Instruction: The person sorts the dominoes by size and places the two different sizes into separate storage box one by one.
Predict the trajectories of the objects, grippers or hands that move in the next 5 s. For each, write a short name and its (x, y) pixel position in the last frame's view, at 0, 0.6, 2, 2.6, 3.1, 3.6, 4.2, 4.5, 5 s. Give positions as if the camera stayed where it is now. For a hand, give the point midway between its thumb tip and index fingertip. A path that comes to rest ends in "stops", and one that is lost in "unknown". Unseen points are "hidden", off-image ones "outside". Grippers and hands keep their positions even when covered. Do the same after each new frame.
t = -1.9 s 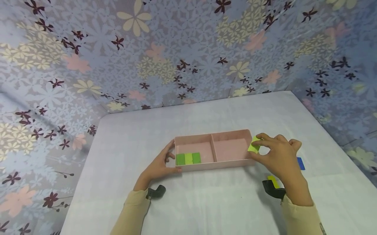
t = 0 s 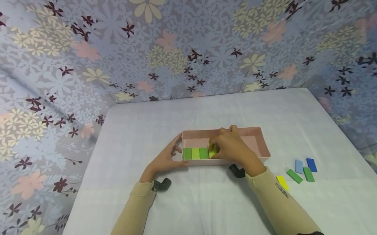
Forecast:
yellow domino: (283, 183) (283, 183) (283, 183) (283, 182) (284, 188) (294, 176) (257, 145) (243, 145) (230, 147)
right hand: (214, 155) (213, 155) (273, 162) (285, 180) (286, 188) (297, 177) (261, 151) (248, 150) (236, 151)

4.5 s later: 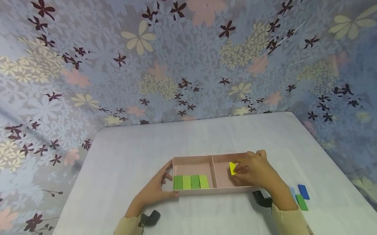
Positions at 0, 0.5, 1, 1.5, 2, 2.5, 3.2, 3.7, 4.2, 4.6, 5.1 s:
yellow domino: (233, 168) (220, 170) (218, 173) stops
right hand: (238, 173) (226, 174) (222, 177) (221, 177) (222, 177) (231, 174) (269, 183) (288, 197) (291, 204) stops

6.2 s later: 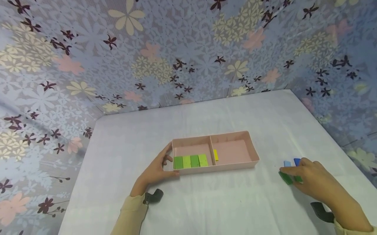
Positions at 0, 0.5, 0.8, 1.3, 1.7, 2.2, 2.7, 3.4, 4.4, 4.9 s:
green domino: (286, 178) (281, 175) (274, 164) (251, 149) (232, 147) (224, 151) (220, 153) stops
right hand: (289, 177) (285, 177) (278, 168) (256, 156) (239, 153) (229, 156) (226, 158) (224, 158) (268, 155) (289, 171)

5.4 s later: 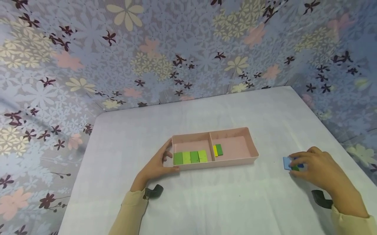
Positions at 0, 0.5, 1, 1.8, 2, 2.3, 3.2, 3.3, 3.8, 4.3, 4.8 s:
light blue domino: (287, 163) (285, 164) (285, 164) (272, 144) (263, 141) (251, 141) (239, 143) (238, 144) (231, 146) (224, 148) (222, 149)
right hand: (293, 171) (291, 171) (291, 169) (278, 152) (269, 149) (257, 147) (245, 150) (244, 149) (237, 151) (230, 152) (228, 153)

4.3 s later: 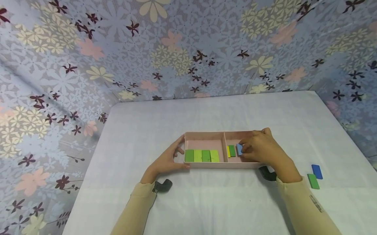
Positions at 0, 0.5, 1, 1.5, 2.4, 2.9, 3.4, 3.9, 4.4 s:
right hand: (245, 155) (243, 155) (243, 156) (243, 157) (271, 156) (289, 165) (301, 180) (307, 187) (309, 190)

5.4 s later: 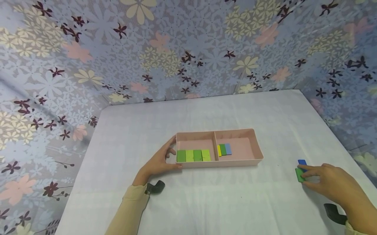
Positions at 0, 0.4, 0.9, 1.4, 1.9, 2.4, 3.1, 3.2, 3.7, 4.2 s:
green domino: (300, 175) (299, 175) (293, 171) (274, 152) (265, 144) (249, 142) (236, 145) (235, 146) (231, 147) (232, 148)
right hand: (304, 181) (303, 182) (300, 176) (281, 158) (271, 150) (255, 148) (241, 150) (241, 150) (238, 153) (238, 153)

